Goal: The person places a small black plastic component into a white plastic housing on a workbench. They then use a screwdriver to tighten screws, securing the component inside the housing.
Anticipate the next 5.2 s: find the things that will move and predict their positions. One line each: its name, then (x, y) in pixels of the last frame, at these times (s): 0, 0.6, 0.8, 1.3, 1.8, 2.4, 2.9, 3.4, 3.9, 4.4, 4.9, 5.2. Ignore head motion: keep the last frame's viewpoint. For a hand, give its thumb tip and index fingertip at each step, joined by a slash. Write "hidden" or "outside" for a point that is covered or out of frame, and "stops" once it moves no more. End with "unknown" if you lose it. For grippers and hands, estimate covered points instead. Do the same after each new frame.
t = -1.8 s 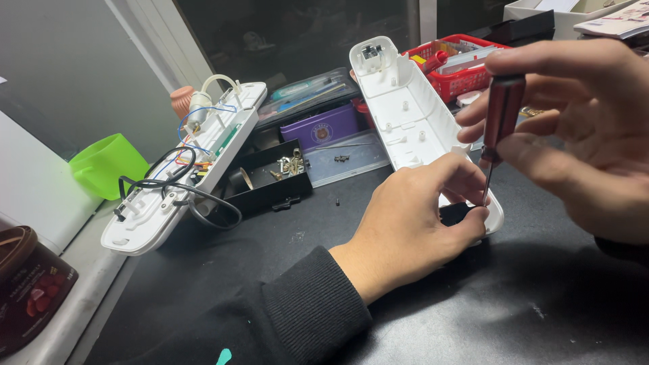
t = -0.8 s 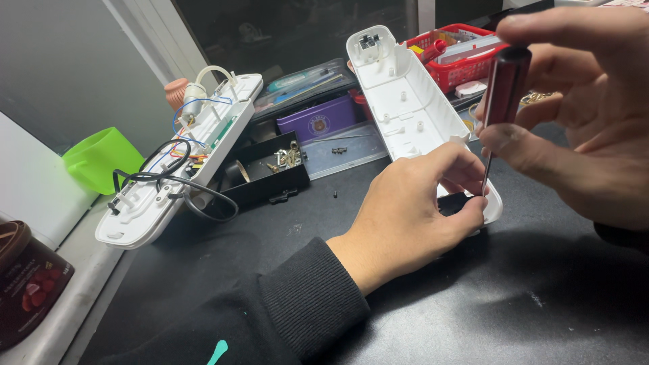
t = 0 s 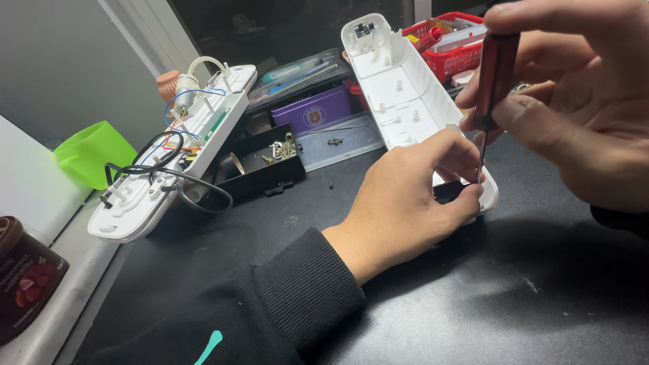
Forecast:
red-handled screwdriver: (490, 104) (489, 105) (489, 106) (493, 108) (502, 112) (500, 109) (496, 109) (491, 106) (492, 108) (493, 107) stops
right hand: (501, 101)/(502, 19) (480, 124)/(509, 21) (477, 129)/(506, 22) (478, 135)/(501, 30) (514, 105)/(508, 41) (510, 98)/(511, 33) (493, 112)/(509, 30) (481, 124)/(501, 27) (475, 137)/(506, 33) (474, 131)/(510, 31) (474, 128)/(514, 28) (471, 126)/(516, 25)

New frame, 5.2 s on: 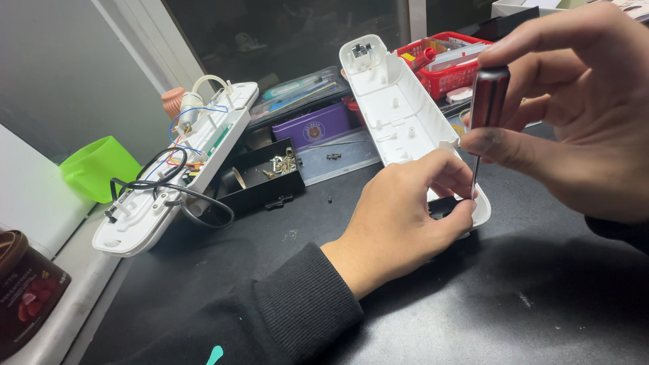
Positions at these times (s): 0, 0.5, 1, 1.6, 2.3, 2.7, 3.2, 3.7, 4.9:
red-handled screwdriver: (484, 126) (485, 120) (485, 113) (478, 112) (480, 109) (482, 109) (482, 109) (486, 108) (492, 116)
left hand: (467, 208)/(467, 195) (466, 208)/(467, 194) (466, 207)/(469, 188) (470, 205)/(473, 186) (464, 207)/(473, 187) (466, 207)/(472, 186) (469, 205)/(472, 186) (357, 148)/(352, 151) (322, 191)/(325, 192)
right hand: (461, 146)/(498, 55) (466, 138)/(502, 44) (466, 127)/(479, 41) (473, 101)/(466, 36) (470, 102)/(472, 30) (471, 100)/(475, 30) (470, 99)/(474, 38) (476, 94)/(464, 108) (471, 75)/(474, 108)

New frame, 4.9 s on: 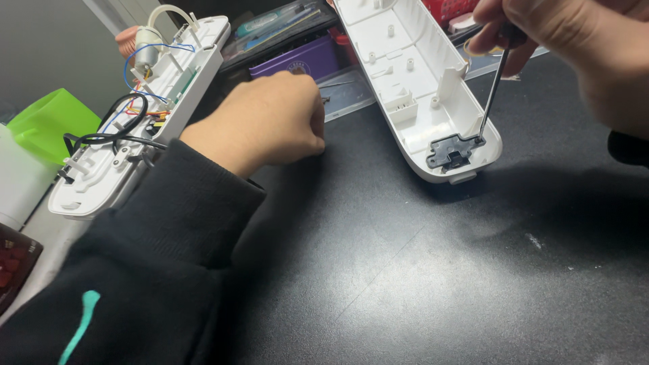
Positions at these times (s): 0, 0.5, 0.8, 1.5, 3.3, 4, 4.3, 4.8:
red-handled screwdriver: (512, 35) (515, 33) (513, 35) (511, 35) hidden (494, 39) (493, 43) (488, 52)
left hand: (311, 140)/(314, 140) (408, 137)/(410, 154) (411, 136)/(402, 155) (418, 145)/(407, 154) (436, 175)/(440, 152) (441, 175)/(442, 152) (438, 176)/(442, 155) (427, 162)/(441, 153)
right hand: outside/(489, 27) outside/(492, 42) outside/(481, 29) outside/(483, 25) unknown

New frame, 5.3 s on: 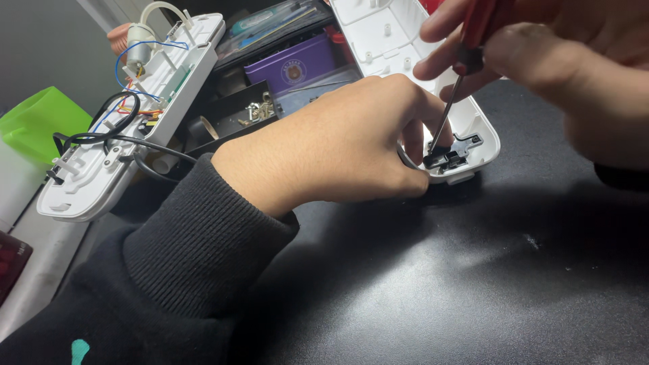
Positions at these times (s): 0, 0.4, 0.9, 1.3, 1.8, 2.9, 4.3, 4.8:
red-handled screwdriver: (472, 49) (464, 59) (477, 42) (470, 44) (465, 53) (443, 59) hidden hidden
right hand: (489, 33)/(441, 39) (444, 64)/(446, 68) (494, 21)/(466, 22) (475, 31)/(459, 33) (444, 59)/(450, 57) (448, 58)/(432, 26) unknown

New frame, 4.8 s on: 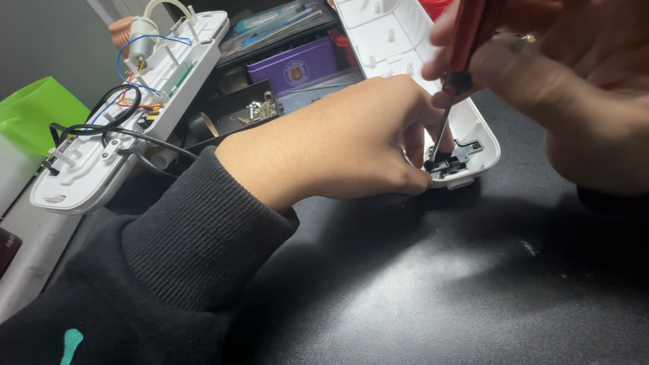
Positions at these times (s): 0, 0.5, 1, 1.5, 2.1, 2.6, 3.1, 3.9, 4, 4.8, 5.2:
red-handled screwdriver: hidden (457, 64) (461, 65) (463, 61) (460, 62) (465, 63) (466, 70) (464, 68) (466, 66) (468, 56) (465, 57)

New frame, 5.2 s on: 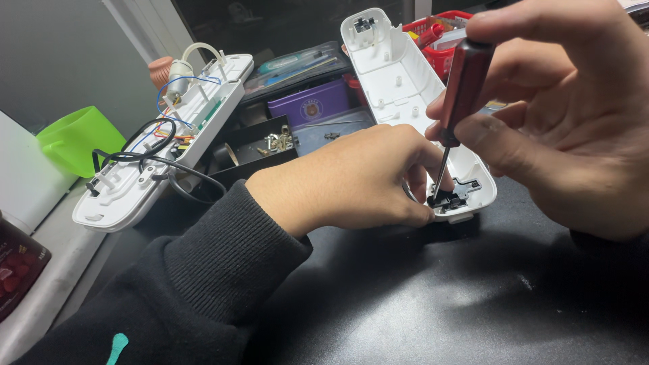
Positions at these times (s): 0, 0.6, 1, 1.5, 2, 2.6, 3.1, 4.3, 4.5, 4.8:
right hand: (464, 127)/(483, 28) (454, 133)/(488, 26) (454, 135)/(492, 23) (453, 136)/(490, 26) (470, 113)/(493, 22) (457, 129)/(492, 25) (457, 130)/(491, 20) (467, 117)/(484, 19) stops

